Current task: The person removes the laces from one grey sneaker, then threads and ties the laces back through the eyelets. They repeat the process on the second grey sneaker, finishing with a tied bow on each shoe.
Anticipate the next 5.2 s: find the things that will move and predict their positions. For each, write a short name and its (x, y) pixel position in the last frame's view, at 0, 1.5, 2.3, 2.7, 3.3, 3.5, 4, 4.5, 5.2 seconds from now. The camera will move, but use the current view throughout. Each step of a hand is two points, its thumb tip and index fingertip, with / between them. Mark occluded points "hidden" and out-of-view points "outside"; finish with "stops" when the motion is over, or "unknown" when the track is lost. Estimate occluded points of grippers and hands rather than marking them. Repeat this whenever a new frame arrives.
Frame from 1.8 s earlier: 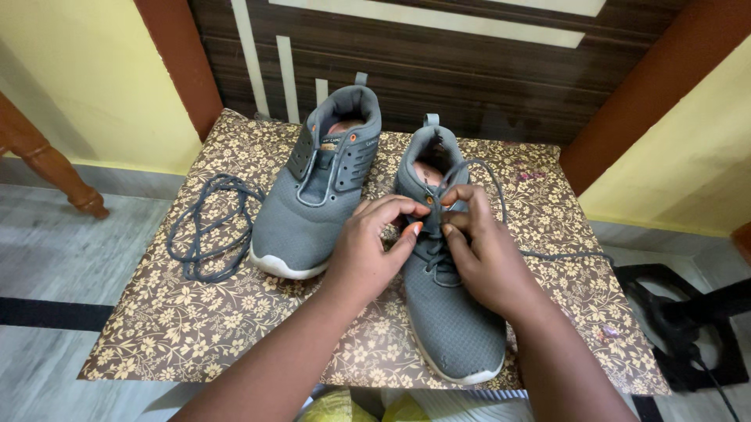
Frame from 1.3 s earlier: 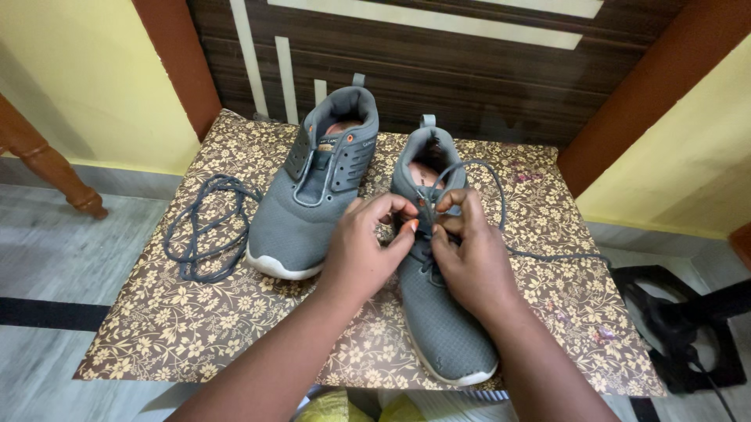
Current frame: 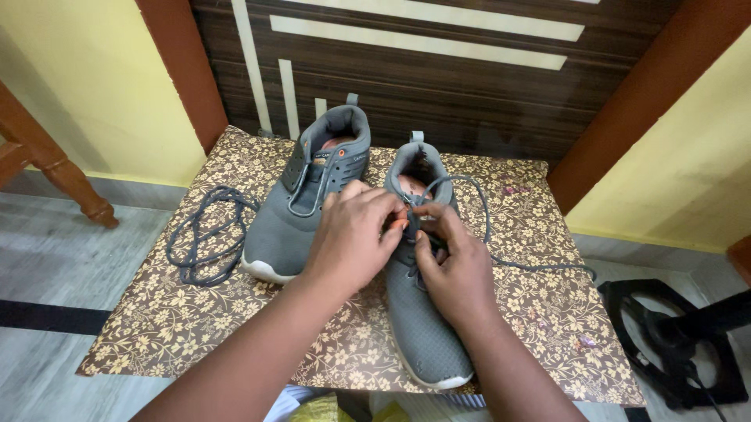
grey shoelace: (415, 240) (423, 244) (418, 241) (335, 149) (444, 221) (441, 242) (432, 247) (423, 249) (423, 254)
left hand: (404, 223)/(396, 217) (385, 243)/(367, 226) (379, 207)/(370, 209) (165, 9)/(203, 33) (422, 242)/(419, 234) (434, 260)/(426, 241) (393, 246)/(392, 234) (419, 279)/(414, 198) (426, 268)/(417, 171)
right hand: (420, 236)/(422, 212) (463, 232)/(458, 216) (400, 256)/(397, 215) (402, 257)/(400, 216) (428, 250)/(476, 178) (448, 256)/(448, 229) (513, 270)/(514, 271) (440, 255)/(449, 234) (407, 268)/(417, 249)

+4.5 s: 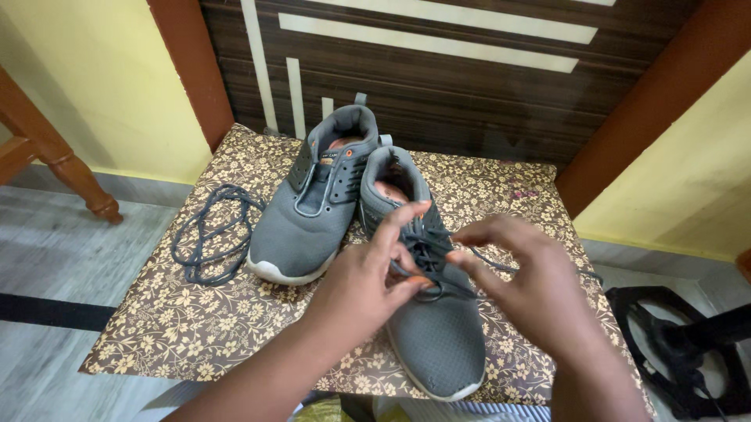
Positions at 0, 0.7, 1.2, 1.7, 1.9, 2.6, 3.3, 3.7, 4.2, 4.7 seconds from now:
grey shoelace: (432, 256) (434, 261) (426, 250) (425, 254) (426, 259) (415, 260) (405, 246) (398, 246) (367, 226) (340, 225)
left hand: (428, 286)/(424, 202) (435, 275)/(428, 175) (390, 232)/(405, 210) (369, 243)/(384, 224) (376, 241)/(382, 226) (381, 235)/(380, 223) (389, 248)/(379, 236) (382, 239)/(378, 228) (259, 185)/(264, 187) outside/(3, 157)
right hand: (450, 262)/(459, 240) (416, 274)/(427, 255) (457, 233)/(457, 224) (438, 237)/(431, 224) (416, 227)/(413, 217) (404, 235)/(406, 226) (405, 240)/(401, 233) (401, 257)/(395, 217) (393, 256)/(396, 224) (389, 256)/(391, 222)

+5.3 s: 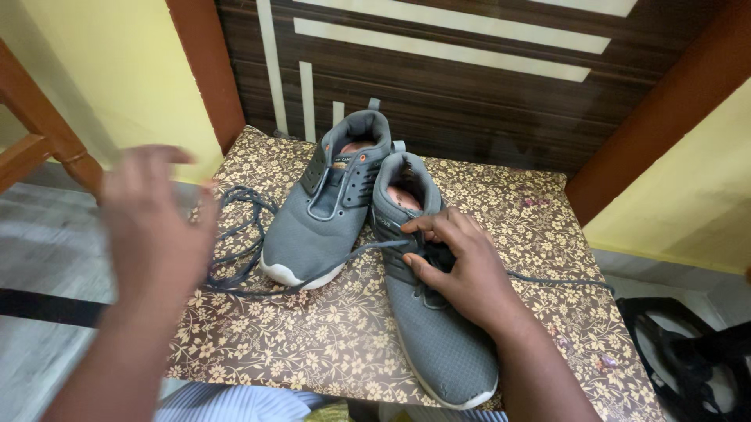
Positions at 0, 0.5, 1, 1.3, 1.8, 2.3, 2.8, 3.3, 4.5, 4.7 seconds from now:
grey shoelace: (393, 245) (417, 250) (408, 243) (426, 258) (441, 263) stops
left hand: (208, 191)/(181, 164) (408, 243)/(398, 243) (393, 232)/(385, 241) (391, 236)/(383, 239) (439, 281)/(425, 228) (436, 297)/(432, 236) (432, 293)/(430, 241) (427, 267)/(426, 232) (407, 246)/(409, 229) (399, 248)/(418, 223)
right hand: (404, 265)/(408, 231) (410, 263)/(411, 229) (411, 261)/(412, 231) (425, 259)/(424, 230) (460, 262)/(458, 238) (488, 236)/(491, 230) (479, 250)/(478, 239) (471, 253)/(470, 230) (458, 252)/(441, 233) (466, 263)/(431, 234)

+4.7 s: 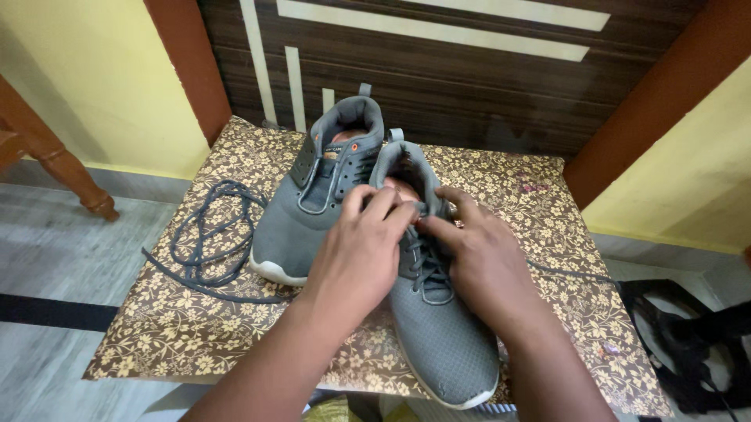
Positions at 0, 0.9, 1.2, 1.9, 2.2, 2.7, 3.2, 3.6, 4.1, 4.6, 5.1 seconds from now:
left hand: (391, 237)/(411, 209) (394, 236)/(404, 196) (426, 271)/(413, 190) (424, 271)/(421, 192) (426, 275)/(429, 196) (414, 280)/(405, 194) (436, 289)/(415, 192) (431, 291)/(423, 194) (432, 285)/(427, 190) (415, 275)/(419, 201) (418, 278)/(420, 192)
right hand: (463, 250)/(425, 220) (451, 247)/(432, 220) (436, 266)/(428, 216) (431, 268)/(429, 211) (437, 270)/(434, 204) (446, 281)/(427, 214) (431, 286)/(427, 216) (441, 284)/(428, 210) (435, 282)/(428, 208) (432, 280)/(430, 205) (420, 240)/(434, 189)

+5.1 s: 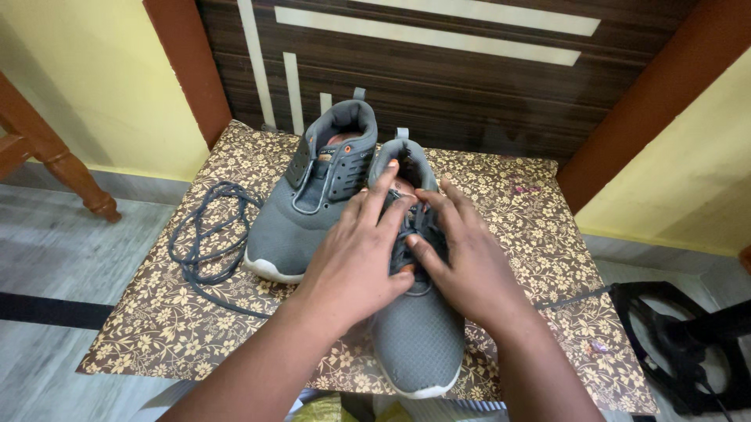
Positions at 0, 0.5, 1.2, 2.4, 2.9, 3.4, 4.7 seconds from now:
grey shoelace: (408, 244) (408, 244) (408, 244) (431, 279) (412, 236) (411, 228) (430, 238)
left hand: (408, 277)/(409, 192) (405, 278)/(407, 193) (411, 255)/(383, 191) (404, 263)/(406, 252) (328, 194)/(336, 162) (136, 157)/(175, 130) (433, 194)/(435, 182)
right hand: (410, 239)/(423, 189) (420, 249)/(429, 196) (444, 246)/(452, 195) (404, 258)/(387, 217) (471, 227)/(440, 228) (675, 173)/(643, 179) (446, 232)/(444, 212)

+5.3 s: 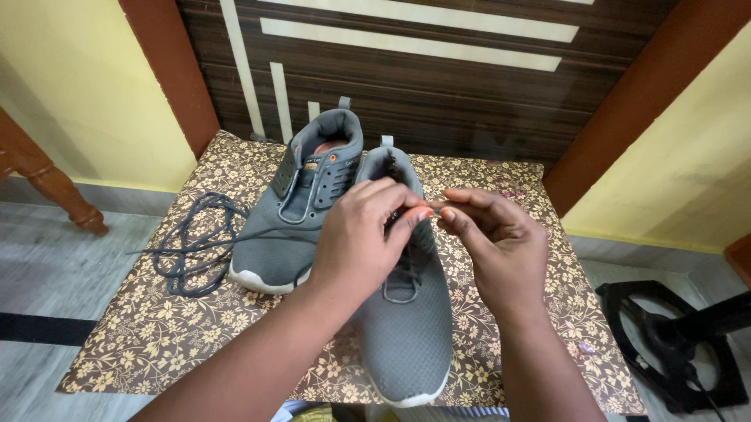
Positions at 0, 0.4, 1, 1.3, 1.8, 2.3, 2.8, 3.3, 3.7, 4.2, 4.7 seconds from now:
left hand: (425, 212)/(416, 206) (386, 193)/(382, 189) (396, 204)/(395, 194) (409, 217)/(404, 207) (412, 220)/(412, 213) (407, 217)/(402, 198) (405, 215)/(415, 191) (404, 217)/(410, 190) (400, 213)/(419, 194) (400, 216)/(412, 205) (401, 220)/(414, 204)
right hand: (452, 214)/(452, 194) (420, 223)/(424, 204) (407, 229)/(430, 209) (419, 223)/(429, 207) (425, 227)/(429, 213) (420, 230)/(428, 215) (428, 230)/(426, 220) (422, 229)/(423, 217) (424, 233)/(424, 216) (429, 230)/(424, 218) (419, 226)/(423, 215)

